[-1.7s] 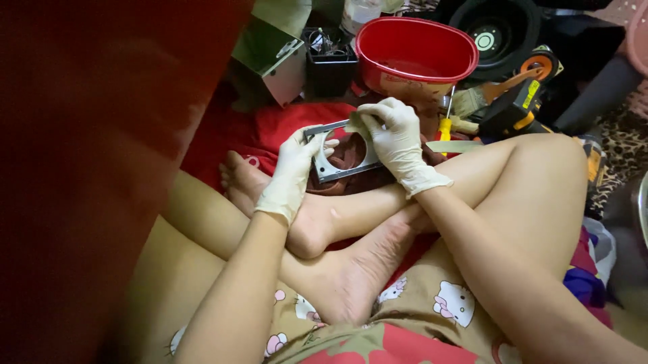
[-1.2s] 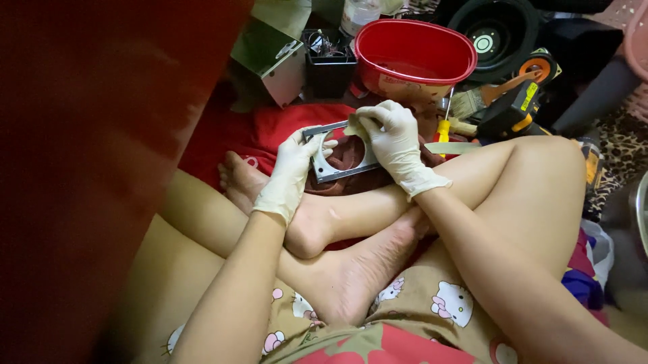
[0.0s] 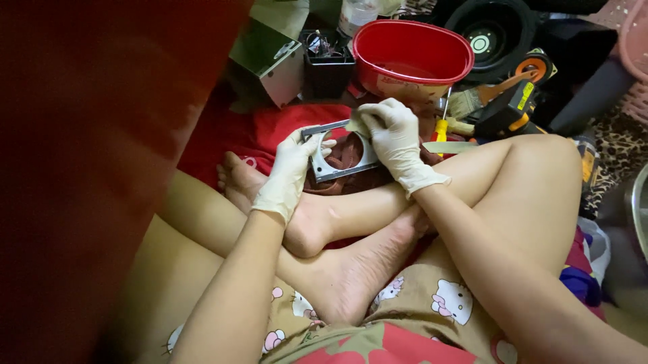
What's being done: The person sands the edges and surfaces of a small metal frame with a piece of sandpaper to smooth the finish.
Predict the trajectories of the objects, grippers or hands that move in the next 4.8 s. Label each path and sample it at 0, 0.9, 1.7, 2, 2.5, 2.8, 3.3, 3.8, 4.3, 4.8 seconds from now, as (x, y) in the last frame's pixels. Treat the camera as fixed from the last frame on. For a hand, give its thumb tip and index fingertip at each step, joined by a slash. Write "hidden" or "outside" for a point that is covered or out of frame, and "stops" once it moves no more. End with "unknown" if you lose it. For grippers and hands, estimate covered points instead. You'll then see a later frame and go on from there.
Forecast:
small piece of sandpaper: (357, 123) (358, 124) (354, 111) (354, 121) (356, 129) (371, 117) (361, 131) (365, 122) (355, 113) (368, 116)
left hand: (317, 136)/(316, 128) (320, 134)/(318, 123) (321, 133)/(319, 124) (325, 130)/(321, 121) (327, 130)/(324, 122) (325, 127)/(323, 125) (327, 128)/(323, 125) (329, 123)/(322, 122) (326, 125)/(321, 121) (317, 124)/(311, 113)
right hand: (360, 116)/(358, 112) (360, 117)/(359, 111) (361, 105)/(359, 101) (355, 115)/(354, 110) (357, 124)/(359, 119) (374, 111)/(381, 104) (365, 124)/(361, 114) (369, 113)/(366, 108) (371, 115)/(359, 112) (377, 121)/(373, 113)

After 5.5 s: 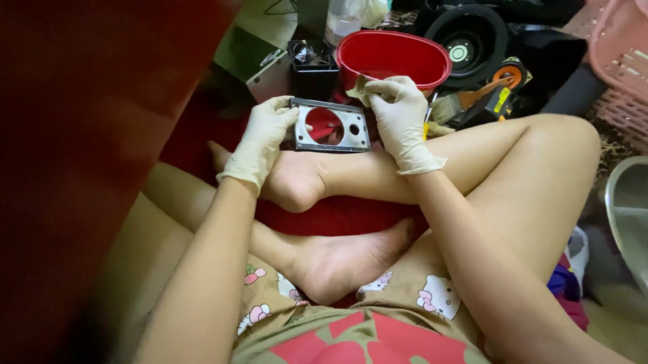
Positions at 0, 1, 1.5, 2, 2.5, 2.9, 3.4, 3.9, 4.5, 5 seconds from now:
rectangular metal frame with round cutout: (330, 126) (329, 99) (326, 101) (330, 91) (331, 98) (334, 100) (333, 104) (335, 129) (345, 141) (345, 146)
small piece of sandpaper: (359, 89) (380, 101) (383, 106) (390, 100) (389, 88) (392, 104) (397, 98) (368, 102) (355, 112) (328, 123)
left hand: (303, 108)/(295, 95) (294, 95)/(297, 84) (293, 90)/(295, 79) (285, 90)/(283, 75) (282, 97)/(251, 88) (289, 107)/(265, 94) (288, 120)/(280, 106) (299, 125)/(299, 116) (311, 129)/(309, 124) (314, 136)/(307, 127)
right hand: (366, 96)/(366, 87) (387, 111)/(388, 97) (392, 111)/(393, 99) (399, 108)/(402, 94) (397, 100)/(402, 87) (397, 113)/(403, 99) (399, 107)/(405, 95) (375, 95)/(383, 80) (357, 98)/(369, 89) (335, 118)/(339, 105)

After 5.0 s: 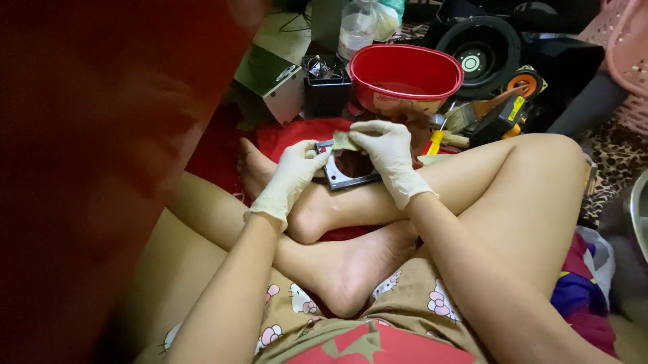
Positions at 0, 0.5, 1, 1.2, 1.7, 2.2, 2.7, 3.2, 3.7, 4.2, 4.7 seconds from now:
small piece of sandpaper: (344, 141) (415, 106) (419, 108) (419, 107) (411, 106) (354, 134) (355, 135) (348, 136) (349, 135) (351, 133) (355, 128)
right hand: (351, 136)/(355, 122) (428, 103)/(429, 98) (433, 106)/(433, 102) (430, 101)/(431, 103) (423, 101)/(426, 104) (353, 127)/(360, 115) (350, 128)/(352, 118) (350, 133)/(348, 121) (348, 131)/(348, 120) (351, 130)/(351, 118) (358, 125)/(355, 114)

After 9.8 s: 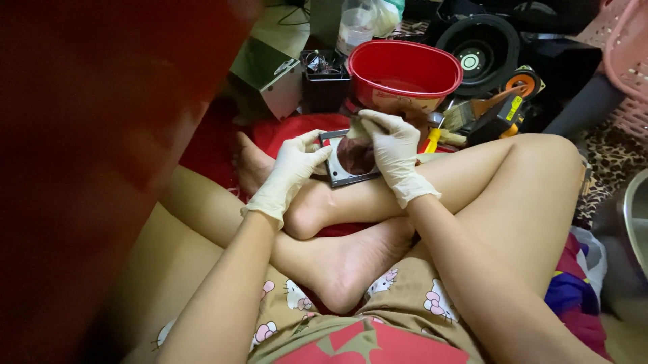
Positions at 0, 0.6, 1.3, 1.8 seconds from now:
small piece of sandpaper: (357, 128) (347, 134) stops
right hand: (361, 124)/(360, 114) (348, 130)/(346, 119) (347, 131)/(345, 120) (353, 129)/(349, 117)

